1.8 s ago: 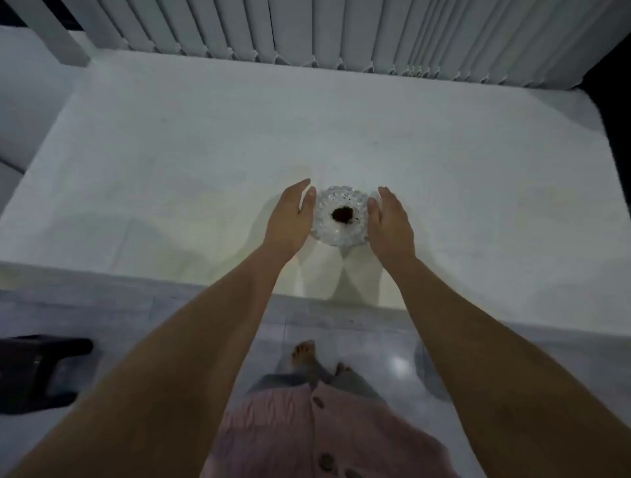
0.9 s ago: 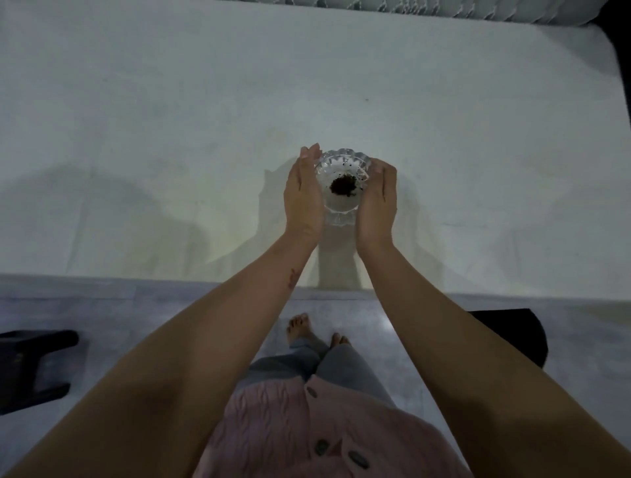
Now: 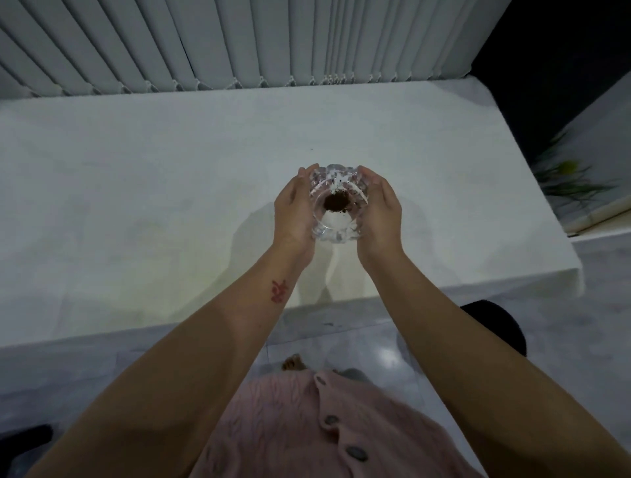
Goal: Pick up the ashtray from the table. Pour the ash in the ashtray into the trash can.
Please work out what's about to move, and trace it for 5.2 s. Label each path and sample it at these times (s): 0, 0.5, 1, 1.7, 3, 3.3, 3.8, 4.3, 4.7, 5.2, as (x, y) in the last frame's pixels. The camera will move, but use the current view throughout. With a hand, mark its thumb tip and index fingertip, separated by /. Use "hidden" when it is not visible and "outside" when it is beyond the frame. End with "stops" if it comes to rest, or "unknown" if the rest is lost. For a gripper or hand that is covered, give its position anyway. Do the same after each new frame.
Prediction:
clear glass ashtray: (338, 203) (438, 237) (570, 294) (628, 319) (490, 344) (490, 347) (499, 348) (508, 352) (509, 346) (501, 341)
round black trash can: (486, 337) (486, 337) (486, 337) (486, 337) (486, 337) (489, 347) (498, 348) (495, 345) (493, 343) (492, 340)
left hand: (307, 171)/(323, 169) (410, 204)/(426, 202) (542, 262)/(558, 259) (606, 291)/(606, 286) (459, 334)/(453, 324) (456, 336)/(450, 326) (473, 333)/(469, 321) (470, 332)/(466, 320) stops
right hand: (367, 184)/(354, 173) (474, 219)/(460, 205) (601, 277)/(591, 264) outside (511, 339)/(502, 331) (509, 343)/(502, 336) (521, 344)/(512, 336) (528, 344)/(517, 338) (528, 336)/(519, 329) (504, 332)/(500, 321)

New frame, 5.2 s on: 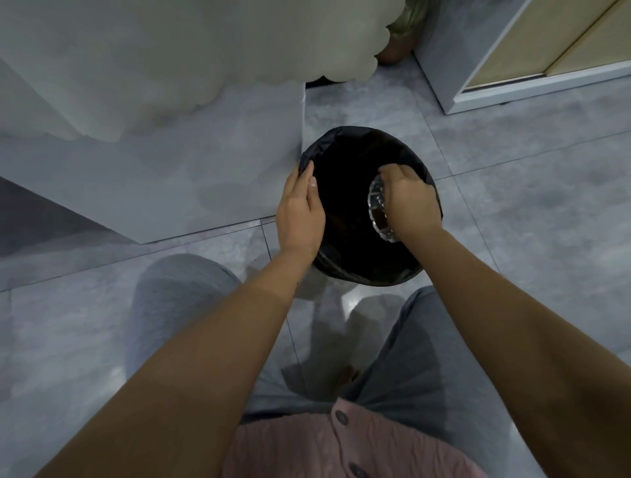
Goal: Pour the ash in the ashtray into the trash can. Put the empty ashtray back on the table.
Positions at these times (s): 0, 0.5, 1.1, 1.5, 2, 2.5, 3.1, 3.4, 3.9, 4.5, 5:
clear glass ashtray: (389, 207) (402, 216) (403, 224) (403, 228) (401, 224) (395, 223) (380, 204) (368, 205) (409, 172) hidden hidden
round black trash can: (370, 206) (368, 207) (368, 208) (367, 208) (367, 209) (357, 210) (360, 204) stops
left hand: (310, 180)/(309, 163) (308, 182)/(306, 164) (309, 185)/(308, 166) (305, 185)/(303, 167) (307, 187)/(305, 168) (293, 200)/(287, 184) (343, 176)/(345, 160) (336, 174)/(353, 172) (366, 118)/(387, 127) unknown
right hand: (393, 186)/(387, 167) (424, 188)/(416, 179) (420, 197)/(414, 186) (426, 205)/(419, 199) (422, 201)/(416, 191) (427, 199)/(416, 194) (416, 191)/(405, 182) (402, 193)/(393, 181) (462, 157)/(438, 142) unknown

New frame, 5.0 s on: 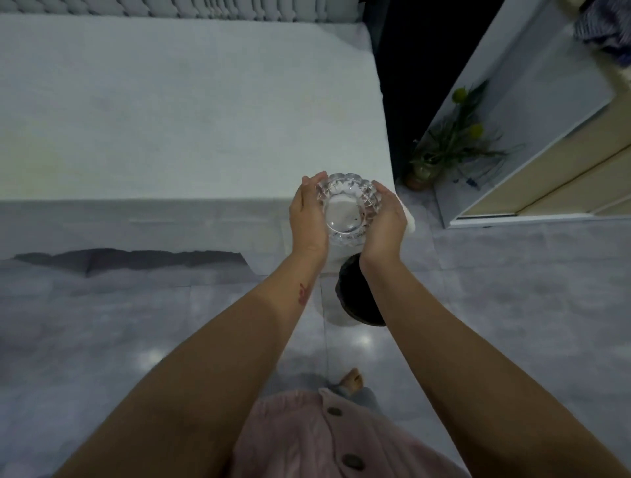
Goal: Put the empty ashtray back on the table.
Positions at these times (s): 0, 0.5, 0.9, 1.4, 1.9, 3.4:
clear glass ashtray: (347, 208) (203, 149) (166, 102) (157, 84) (168, 81) (177, 59)
left hand: (312, 176)/(336, 173) (154, 111)/(186, 114) (116, 63)/(149, 79) (114, 47)/(139, 52) (132, 55)/(153, 61) (159, 66)/(150, 49)
right hand: (380, 198)/(369, 183) (224, 129)/(218, 123) (176, 75)/(182, 82) (174, 66)/(177, 66) (183, 64)/(187, 61) (186, 69)/(205, 55)

